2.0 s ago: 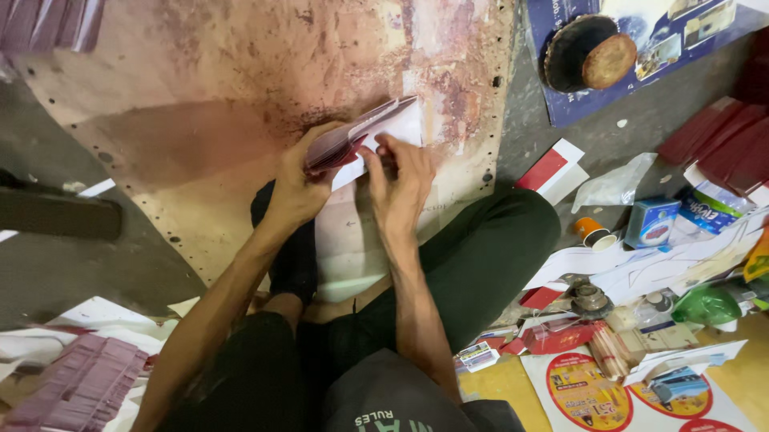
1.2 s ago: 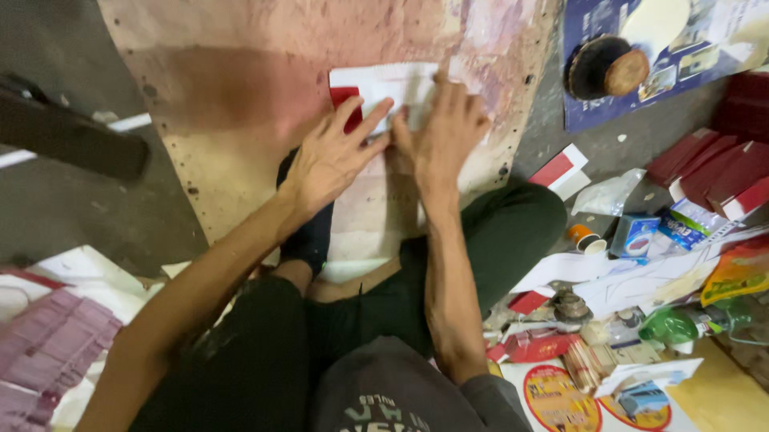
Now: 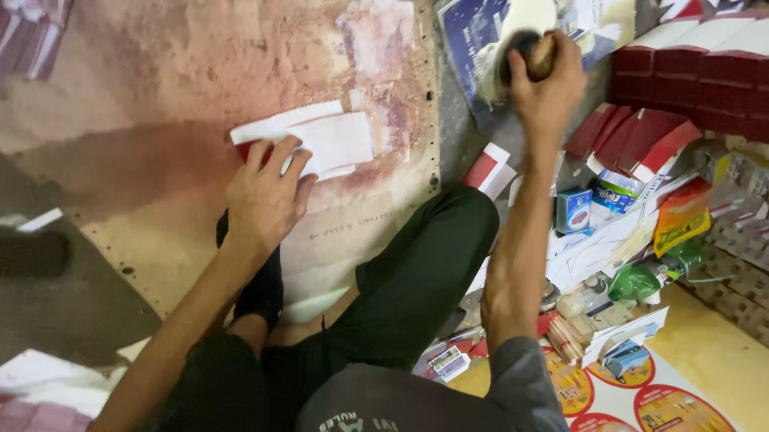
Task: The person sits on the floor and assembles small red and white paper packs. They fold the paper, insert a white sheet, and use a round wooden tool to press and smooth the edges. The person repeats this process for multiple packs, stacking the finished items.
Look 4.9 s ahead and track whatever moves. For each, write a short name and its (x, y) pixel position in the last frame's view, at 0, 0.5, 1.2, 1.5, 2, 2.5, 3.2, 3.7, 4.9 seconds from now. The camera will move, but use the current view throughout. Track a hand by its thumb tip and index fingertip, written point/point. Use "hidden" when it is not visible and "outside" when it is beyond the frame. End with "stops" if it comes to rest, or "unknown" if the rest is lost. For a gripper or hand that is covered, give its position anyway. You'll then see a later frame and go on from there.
round wooden pressing tool with dark base: (530, 60) (427, 139) (311, 137) (337, 127) (377, 117) (322, 176) (347, 130) (382, 176) (334, 167)
left hand: (311, 180)/(308, 157) (312, 181)/(281, 114) (299, 175)/(273, 108) (308, 182)/(282, 119) (286, 177)/(317, 146) (291, 181)/(273, 114) (287, 177)/(304, 127) (289, 175)/(320, 147) (301, 180)/(265, 109)
right hand: (521, 47)/(563, 27) (415, 126)/(438, 89) (317, 147)/(341, 115) (334, 140)/(352, 107) (375, 133)/(385, 105) (309, 168)/(327, 133) (349, 140)/(366, 118) (366, 179)/(377, 150) (322, 164)/(352, 137)

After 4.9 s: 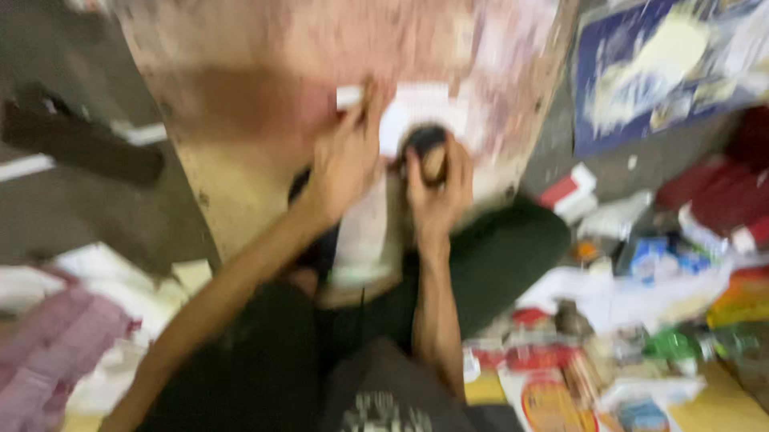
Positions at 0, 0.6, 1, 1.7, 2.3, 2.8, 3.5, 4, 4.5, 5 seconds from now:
stack of red and white paper blanks: (400, 116) (404, 120) (405, 124) (362, 162) (361, 153) (300, 129) (346, 173) (343, 162) (321, 131) (312, 134)
round wooden pressing tool with dark base: (429, 152) (601, 117) stops
left hand: (384, 157)/(377, 79) (395, 132)/(399, 105) (387, 125)/(422, 73) (352, 176)/(347, 144) (321, 196)/(322, 161) (288, 178)/(288, 139) (336, 192)/(324, 159) (340, 194)/(330, 165) (321, 177)/(312, 165) (324, 183)/(317, 165)
right hand: (413, 147)/(453, 127) (507, 148)/(527, 126) (461, 162)/(469, 111) (388, 196)/(411, 163) (356, 176)/(367, 169) (384, 184)/(384, 183) (375, 187)/(373, 168) (356, 172)/(357, 157) (368, 166)/(369, 149) (366, 184)/(363, 171)

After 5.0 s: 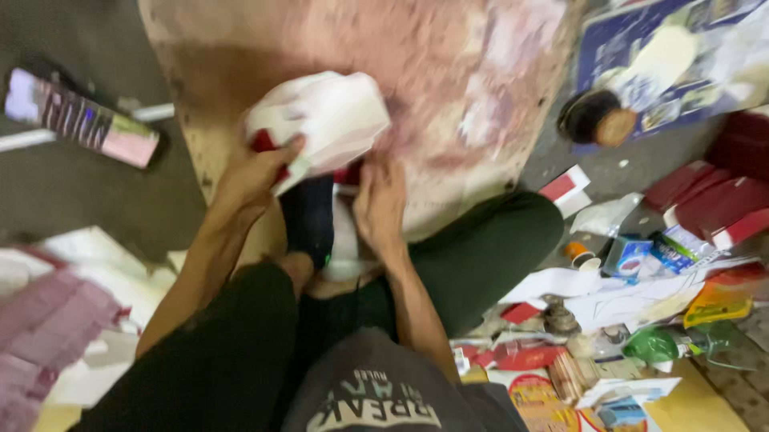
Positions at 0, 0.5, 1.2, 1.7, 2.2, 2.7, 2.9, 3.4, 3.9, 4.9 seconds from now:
stack of red and white paper blanks: (318, 124) (346, 158) (342, 161) (347, 164) (346, 156) (344, 148) (344, 157) (327, 133) (349, 162) (339, 159)
left hand: (328, 172)/(320, 155) (336, 188)/(333, 162) (333, 184)/(328, 152) (337, 185)/(331, 153) (335, 173)/(327, 140) (329, 163)/(318, 128) (330, 165)/(320, 130) (305, 149)/(303, 121) (329, 160)/(324, 136) (335, 167)/(317, 146)
right hand: (370, 175)/(367, 163) (377, 166)/(379, 158) (380, 172)/(382, 153) (375, 172)/(370, 154) (365, 157)/(364, 139) (382, 168)/(382, 151) (361, 164)/(365, 146) (355, 206)/(355, 185) (394, 164)/(390, 145) (378, 161)/(369, 149)

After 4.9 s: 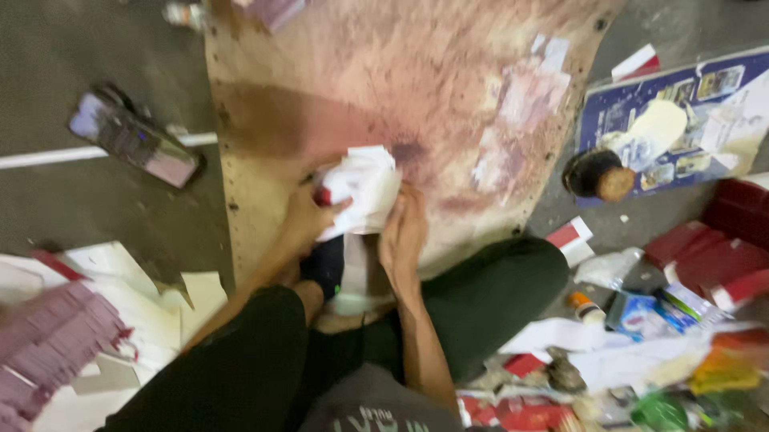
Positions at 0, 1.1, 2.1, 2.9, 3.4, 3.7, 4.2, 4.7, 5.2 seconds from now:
stack of red and white paper blanks: (357, 196) (338, 165) (347, 178) (346, 172) (350, 180) (344, 177) (348, 181) stops
left hand: (352, 203)/(336, 183) (330, 181)/(319, 160) (332, 189)/(322, 157) (332, 185)/(324, 159) (341, 191)/(332, 159) (338, 188)/(329, 159) (336, 189)/(325, 153) (334, 181)/(322, 156) (346, 190)/(338, 176)
right hand: (394, 200)/(385, 189) (380, 201)/(381, 183) (385, 199)/(391, 177) (383, 197)/(387, 174) (390, 195)/(394, 176) (385, 194)/(388, 170) (376, 190)/(381, 172) (382, 197)/(382, 180) (382, 198)/(376, 189)

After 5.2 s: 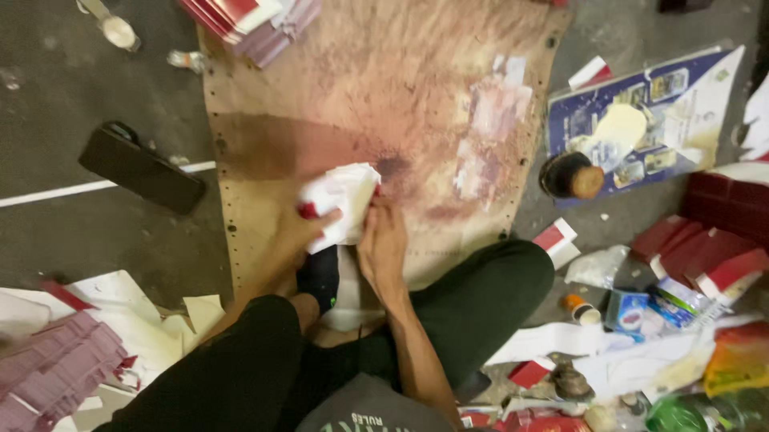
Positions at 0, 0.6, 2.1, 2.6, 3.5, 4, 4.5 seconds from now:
stack of red and white paper blanks: (340, 205) (333, 193) (331, 186) (329, 187) (338, 209) (303, 191) (259, 167)
left hand: (338, 210)/(330, 197) (325, 202)/(317, 184) (330, 202)/(319, 183) (330, 204)/(318, 185) (327, 201)/(314, 179) (289, 191)/(270, 166) (258, 185)/(244, 165)
right hand: (370, 213)/(365, 205) (367, 210)/(371, 185) (366, 222)/(372, 205) (365, 222)/(369, 206) (365, 225)/(368, 204) (383, 303)/(378, 283) (357, 239)/(357, 213)

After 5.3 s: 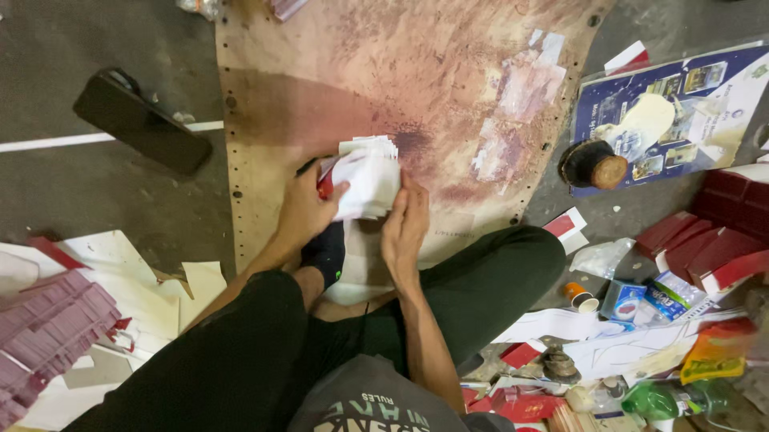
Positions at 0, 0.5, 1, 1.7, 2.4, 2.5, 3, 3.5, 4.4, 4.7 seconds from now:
stack of red and white paper blanks: (361, 184) (355, 182) (355, 182) (351, 174) (337, 160) (351, 180) (350, 179) (351, 179) (322, 148) (347, 169)
left hand: (333, 175)/(321, 150) (348, 188)/(336, 162) (346, 186)/(333, 160) (344, 186)/(331, 159) (335, 178)/(323, 147) (345, 185)/(333, 156) (346, 183)/(330, 162) (347, 188)/(330, 164) (340, 180)/(321, 153) (345, 192)/(328, 163)
right hand: (397, 193)/(399, 174) (389, 192)/(385, 178) (382, 193)/(381, 177) (377, 202)/(381, 177) (375, 200)/(378, 182) (381, 199)/(389, 175) (378, 199)/(388, 178) (380, 197)/(388, 175) (367, 199)/(372, 180) (372, 204)/(376, 177)

